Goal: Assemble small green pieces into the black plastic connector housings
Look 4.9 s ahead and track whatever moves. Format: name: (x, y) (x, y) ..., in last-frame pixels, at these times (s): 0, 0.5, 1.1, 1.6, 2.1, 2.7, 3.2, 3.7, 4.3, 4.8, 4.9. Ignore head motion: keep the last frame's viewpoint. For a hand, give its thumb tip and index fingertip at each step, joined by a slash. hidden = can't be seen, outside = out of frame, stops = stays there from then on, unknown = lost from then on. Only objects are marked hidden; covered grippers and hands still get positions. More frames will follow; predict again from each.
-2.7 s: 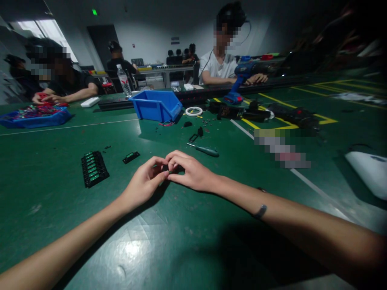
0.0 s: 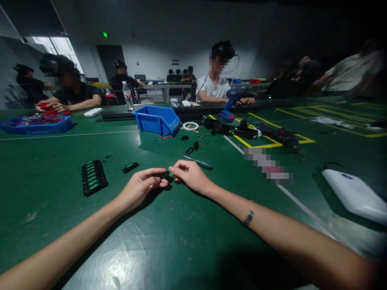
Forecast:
small green piece: (171, 174) (170, 170) (171, 172) (165, 176) stops
right hand: (168, 169)/(173, 175) (168, 167)/(171, 173) (169, 167)/(170, 168) (166, 177)/(169, 176) (166, 178)/(168, 179) stops

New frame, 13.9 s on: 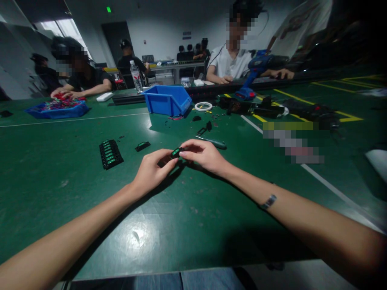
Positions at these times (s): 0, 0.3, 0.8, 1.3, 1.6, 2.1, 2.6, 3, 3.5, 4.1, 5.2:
black plastic connector housing: (176, 153) (184, 150) (184, 152) (187, 152) (184, 152) stops
black connector housing with green insert: hidden (178, 161) (176, 161) (180, 156) (175, 154) stops
right hand: (180, 155)/(180, 151) (185, 146)/(179, 142) (183, 153)/(176, 146) (181, 161)/(173, 141) (184, 158)/(176, 146) (184, 157)/(177, 150) stops

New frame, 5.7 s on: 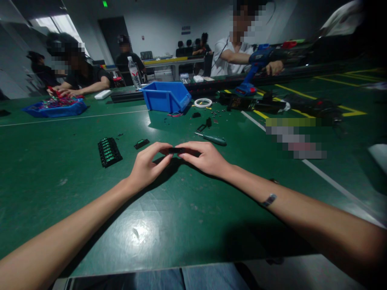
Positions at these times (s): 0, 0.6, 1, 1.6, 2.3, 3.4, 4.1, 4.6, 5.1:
black plastic connector housing: (181, 151) (181, 151) (182, 150) (190, 159) (189, 157) (188, 153) (188, 153) (188, 155) (190, 157)
black connector housing with green insert: (172, 151) (171, 151) (171, 150) (175, 160) (173, 156) (175, 153) (173, 153) (175, 155) (175, 160)
left hand: (171, 157)/(173, 149) (172, 157)/(173, 150) (172, 158)/(173, 150) (176, 164)/(183, 153) (175, 162)/(177, 155) (173, 158)/(176, 152) (176, 159)/(170, 153) (174, 160)/(174, 154) (177, 166)/(182, 157)
right hand: (182, 155)/(174, 149) (181, 156)/(173, 149) (182, 155)/(174, 149) (183, 160)/(176, 162) (179, 162)/(171, 152) (180, 157)/(175, 153) (180, 158)/(176, 155) (180, 159)/(175, 156) (182, 161)/(172, 158)

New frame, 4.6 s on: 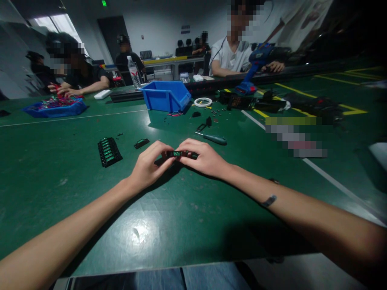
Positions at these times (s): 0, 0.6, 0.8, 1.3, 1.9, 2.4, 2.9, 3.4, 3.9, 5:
left hand: (175, 159)/(175, 153) (177, 165)/(182, 156) (177, 163)/(180, 155) (173, 157)/(174, 152) (174, 161)/(176, 156) (174, 159)/(177, 152) (176, 161)/(178, 156) (174, 158)/(179, 147) (175, 159)/(179, 146) (174, 159)/(179, 149)

